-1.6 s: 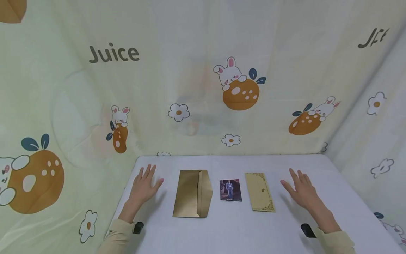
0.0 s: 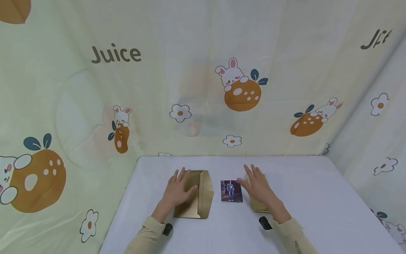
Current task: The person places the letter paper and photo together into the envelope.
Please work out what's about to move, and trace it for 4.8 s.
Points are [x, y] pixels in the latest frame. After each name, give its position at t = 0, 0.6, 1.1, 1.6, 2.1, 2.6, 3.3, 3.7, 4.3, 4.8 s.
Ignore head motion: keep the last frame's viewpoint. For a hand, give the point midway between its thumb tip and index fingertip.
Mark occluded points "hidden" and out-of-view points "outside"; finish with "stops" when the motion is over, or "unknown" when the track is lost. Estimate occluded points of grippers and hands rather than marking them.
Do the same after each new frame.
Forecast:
left hand: [200, 176] [207, 180] [209, 185] [208, 186] [207, 189] [202, 194] stops
right hand: [247, 171] [224, 179] [213, 188] [211, 192] [212, 192] [212, 192] [220, 187] [231, 185] [240, 184] [240, 183]

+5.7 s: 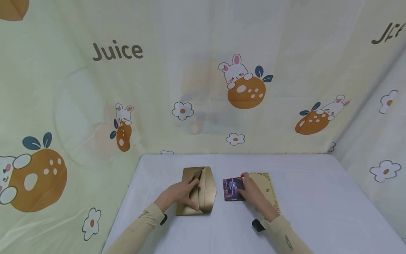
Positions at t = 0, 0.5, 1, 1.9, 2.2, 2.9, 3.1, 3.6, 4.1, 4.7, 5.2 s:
small photo: [234, 189] [229, 189] [219, 190] [203, 190] [201, 192] stops
right hand: [245, 180] [244, 178] [234, 179] [217, 179] [212, 180] [207, 182] [209, 181] [231, 178] [268, 182] [273, 183] [273, 186]

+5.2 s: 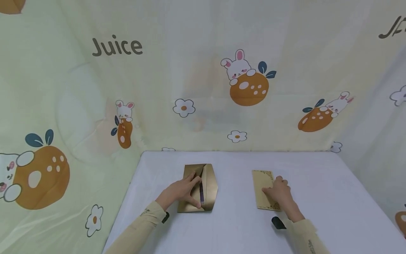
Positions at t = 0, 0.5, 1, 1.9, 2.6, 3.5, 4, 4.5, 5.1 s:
tan letter paper with ornate border: [266, 190] [266, 190] [265, 190] [265, 190] [265, 190] [244, 185] [225, 184] [212, 185] [204, 187]
right hand: [274, 184] [274, 178] [274, 177] [271, 176] [279, 178] [257, 171] [238, 172] [227, 173] [213, 177]

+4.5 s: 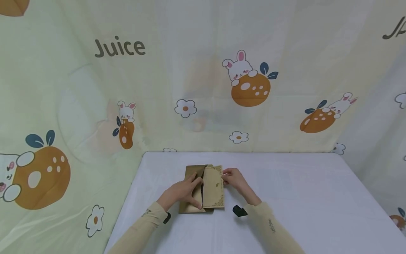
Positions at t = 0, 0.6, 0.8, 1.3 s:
tan letter paper with ornate border: [213, 186] [205, 188] [203, 189] [202, 191]
right hand: [228, 174] [214, 178] [210, 179] [209, 179]

